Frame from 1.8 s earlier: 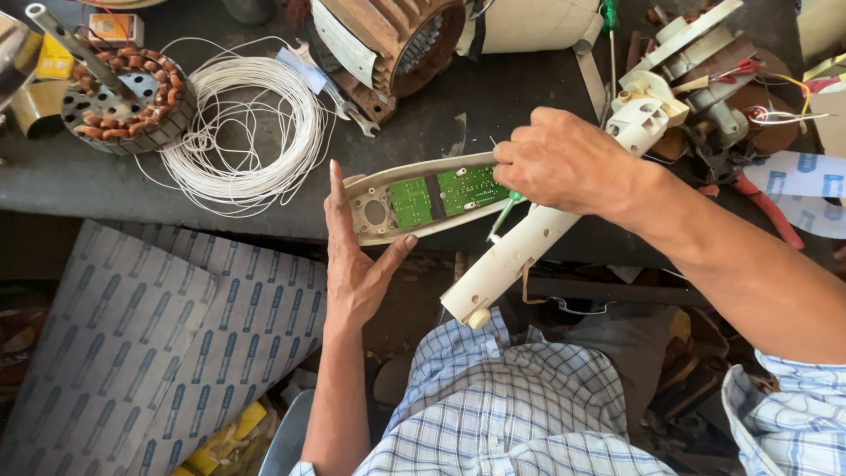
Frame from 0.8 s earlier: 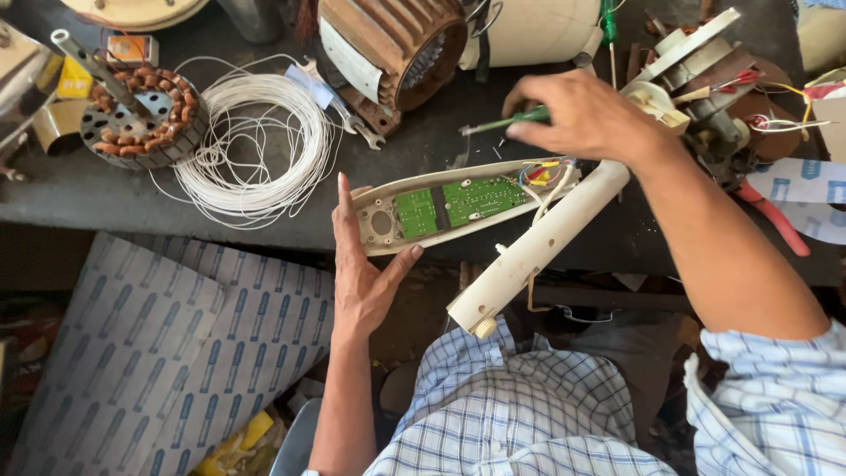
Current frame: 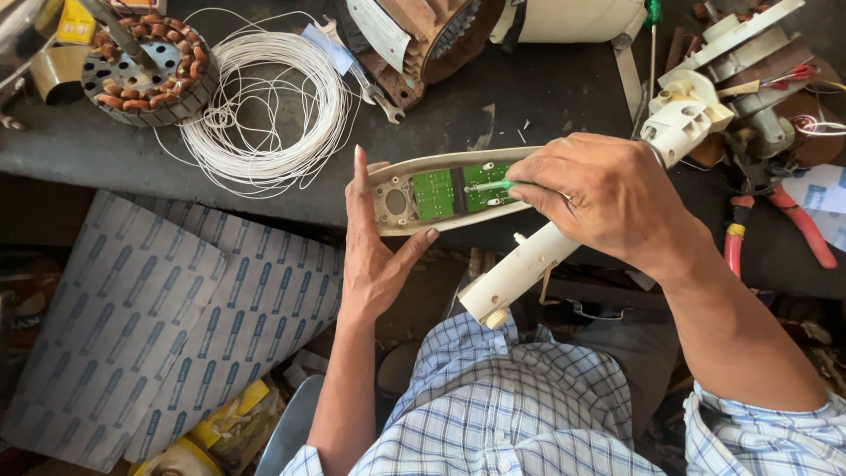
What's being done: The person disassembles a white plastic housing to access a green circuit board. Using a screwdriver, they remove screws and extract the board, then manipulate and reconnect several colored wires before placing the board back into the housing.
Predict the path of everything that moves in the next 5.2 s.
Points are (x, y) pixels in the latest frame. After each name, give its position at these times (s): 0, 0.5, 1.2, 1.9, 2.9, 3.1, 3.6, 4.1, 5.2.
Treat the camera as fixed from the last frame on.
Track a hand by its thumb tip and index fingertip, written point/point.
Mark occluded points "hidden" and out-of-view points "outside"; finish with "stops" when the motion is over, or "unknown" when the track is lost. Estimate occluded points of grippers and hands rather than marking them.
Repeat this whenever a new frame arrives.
small green-handled screwdriver: (502, 185) (501, 180) (497, 201) (491, 186) (499, 186) (486, 189) (495, 184) (470, 203) (464, 209)
right hand: (516, 194)/(518, 175) (511, 190)/(517, 170) (503, 225)/(513, 202) (522, 194)/(506, 184) (500, 193)/(492, 186) (497, 194)/(520, 190) (498, 186)/(502, 168) (485, 197)/(483, 186) (477, 191)/(480, 191)

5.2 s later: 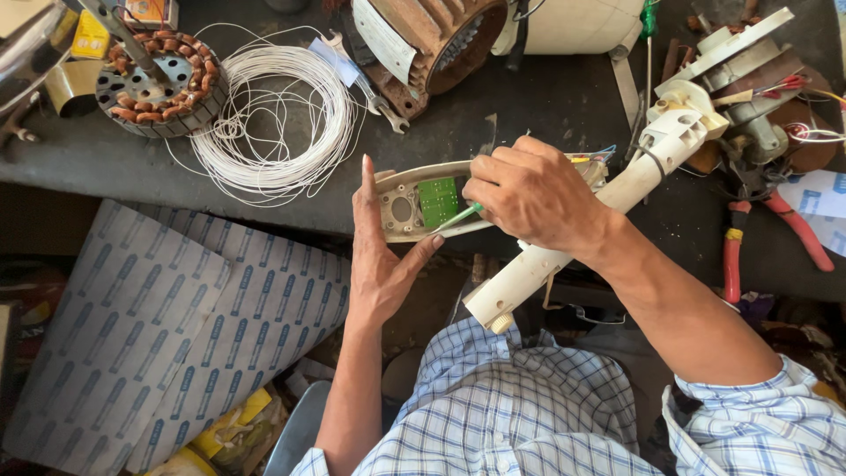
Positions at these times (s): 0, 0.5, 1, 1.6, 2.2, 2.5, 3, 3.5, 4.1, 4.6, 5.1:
small green-handled screwdriver: (465, 214) (468, 212) (470, 211) (472, 209) (469, 205) (471, 202) (470, 205) (500, 116) (528, 110) stops
white plastic housing cover: (443, 201) (441, 202) (441, 200) (444, 201) (442, 201) (443, 201) (440, 202) (473, 194) (471, 194) (421, 202) (419, 205)
right hand: (477, 197)/(480, 197) (483, 203)/(478, 194) (481, 204)/(476, 192) (488, 198)/(485, 192) (480, 204)/(479, 188) (477, 206)/(479, 186) (477, 203)/(476, 191) (516, 125)/(518, 107) (523, 161)/(520, 144) (443, 221)/(442, 173) (447, 226)/(438, 170)

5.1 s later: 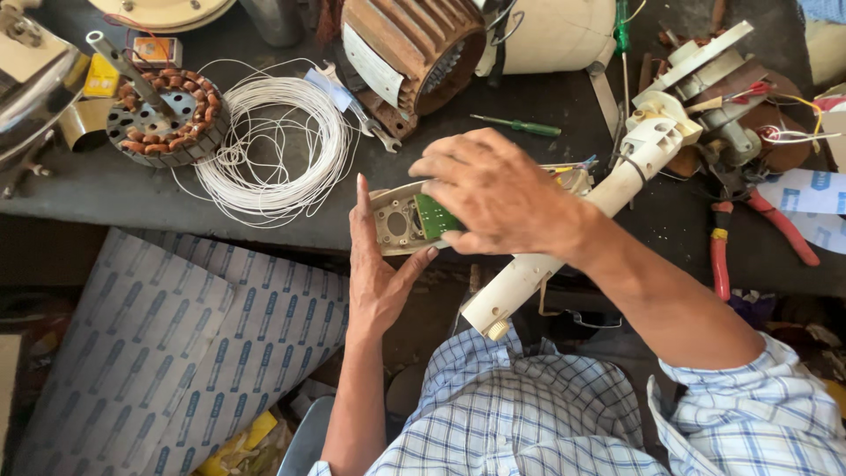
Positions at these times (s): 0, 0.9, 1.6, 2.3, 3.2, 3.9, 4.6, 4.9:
green and yellow circuit board: (438, 216) (515, 191) (616, 150) (673, 209) (589, 259) (539, 237) (546, 204) (556, 197)
white plastic housing cover: (415, 218) (461, 212) (475, 207) (479, 202) (529, 198) stops
left hand: (439, 252)/(358, 176) (436, 252)/(351, 178) (432, 245)/(350, 180) (428, 244)/(353, 180) (502, 275)/(452, 199) (580, 297)/(508, 199) (532, 264)/(535, 177) (535, 266)/(558, 181)
right hand: (442, 237)/(431, 184) (508, 226)/(491, 164) (649, 179)/(663, 90) (734, 252)/(776, 204) (586, 324)/(617, 317) (519, 334)/(532, 310) (649, 163)/(642, 149) (597, 148)/(584, 120)

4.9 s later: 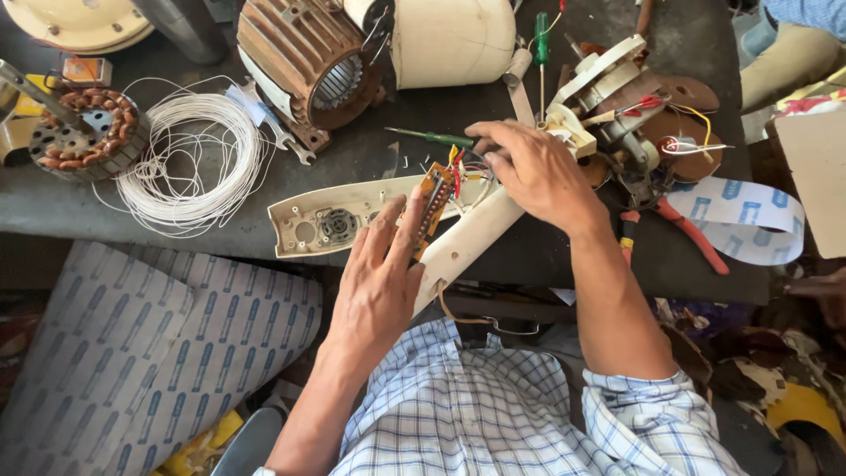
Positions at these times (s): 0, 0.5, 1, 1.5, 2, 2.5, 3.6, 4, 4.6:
green and yellow circuit board: (431, 206) (416, 206) (419, 201) (422, 199) (414, 199) (416, 213) (421, 190) (419, 189) (414, 190)
bunch of colored wires: (463, 167) (477, 167) (486, 169) (490, 167) (470, 184) (462, 204) (488, 183) (495, 176) (491, 171)
left hand: (418, 274)/(414, 192) (389, 256)/(389, 182) (393, 233)/(395, 168) (391, 231)/(402, 168) (394, 233)/(396, 168) (392, 239)/(400, 166) (404, 229)/(412, 156) (405, 236)/(411, 155) (404, 230)/(405, 161)
right hand: (489, 155)/(473, 128) (496, 175)/(487, 136) (498, 184)/(491, 146) (518, 168)/(504, 139) (488, 222)/(483, 200) (437, 290)/(447, 240) (501, 195)/(491, 174) (512, 189)/(501, 170) (511, 184)/(496, 171)

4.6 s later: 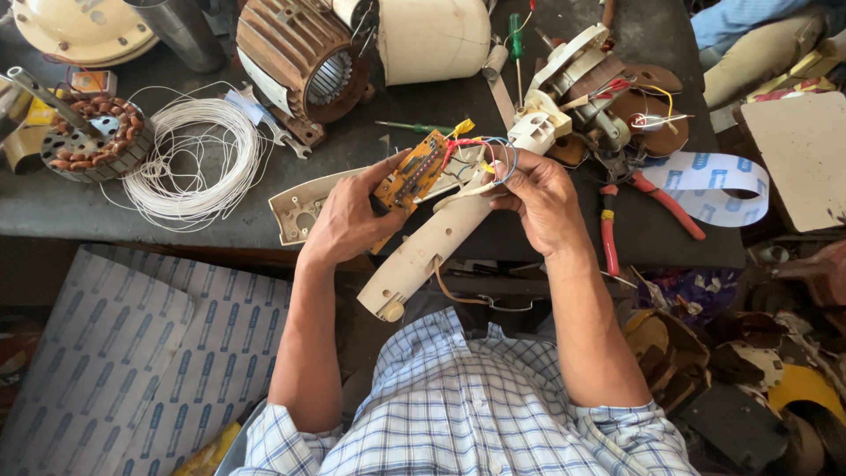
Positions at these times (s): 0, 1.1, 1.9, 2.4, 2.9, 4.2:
green and yellow circuit board: (412, 175) (410, 174) (388, 195) (387, 190) (408, 161) (420, 155)
bunch of colored wires: (484, 155) (475, 140) (472, 142) (473, 144) (488, 149) (494, 160)
left hand: (405, 212)/(403, 148) (406, 204)/(397, 142) (394, 182)/(411, 149) (394, 180)/(411, 144) (407, 204)/(400, 117) (411, 183)/(396, 125)
right hand: (504, 165)/(489, 155) (484, 165)/(484, 151) (487, 167)/(484, 152) (489, 171)/(486, 155) (500, 186)/(501, 160) (508, 188)/(495, 180)

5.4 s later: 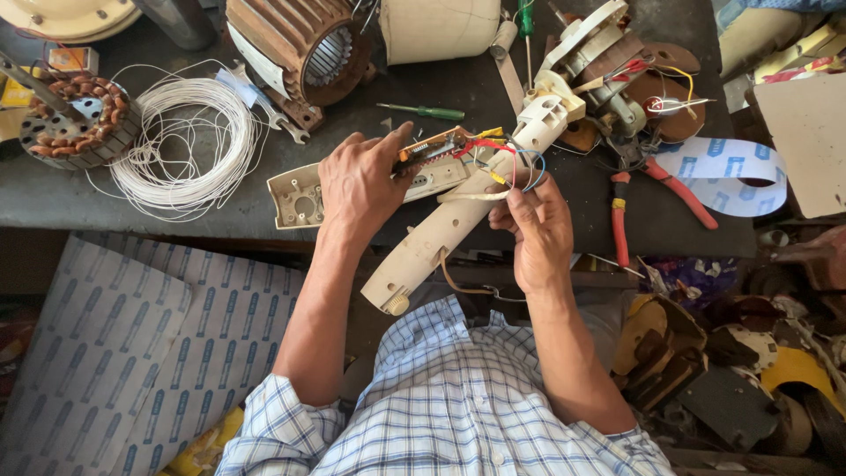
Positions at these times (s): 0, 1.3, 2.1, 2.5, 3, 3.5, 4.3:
green and yellow circuit board: (426, 149) (434, 159) (441, 154) (441, 155) (455, 151) stops
bunch of colored wires: (502, 155) (469, 191) (484, 186) (491, 184) (503, 188) (500, 174) (496, 163)
left hand: (417, 170)/(406, 123) (451, 184)/(469, 113) (461, 178)/(473, 105) (467, 178)/(473, 105) (476, 163)/(487, 102) (469, 162)/(484, 94) (466, 172)/(489, 89)
right hand: (515, 193)/(510, 180) (473, 233)/(468, 210) (493, 184)/(490, 168) (493, 181)/(499, 174) (501, 194)/(509, 184) (508, 193)/(517, 168) (515, 156)/(520, 154)

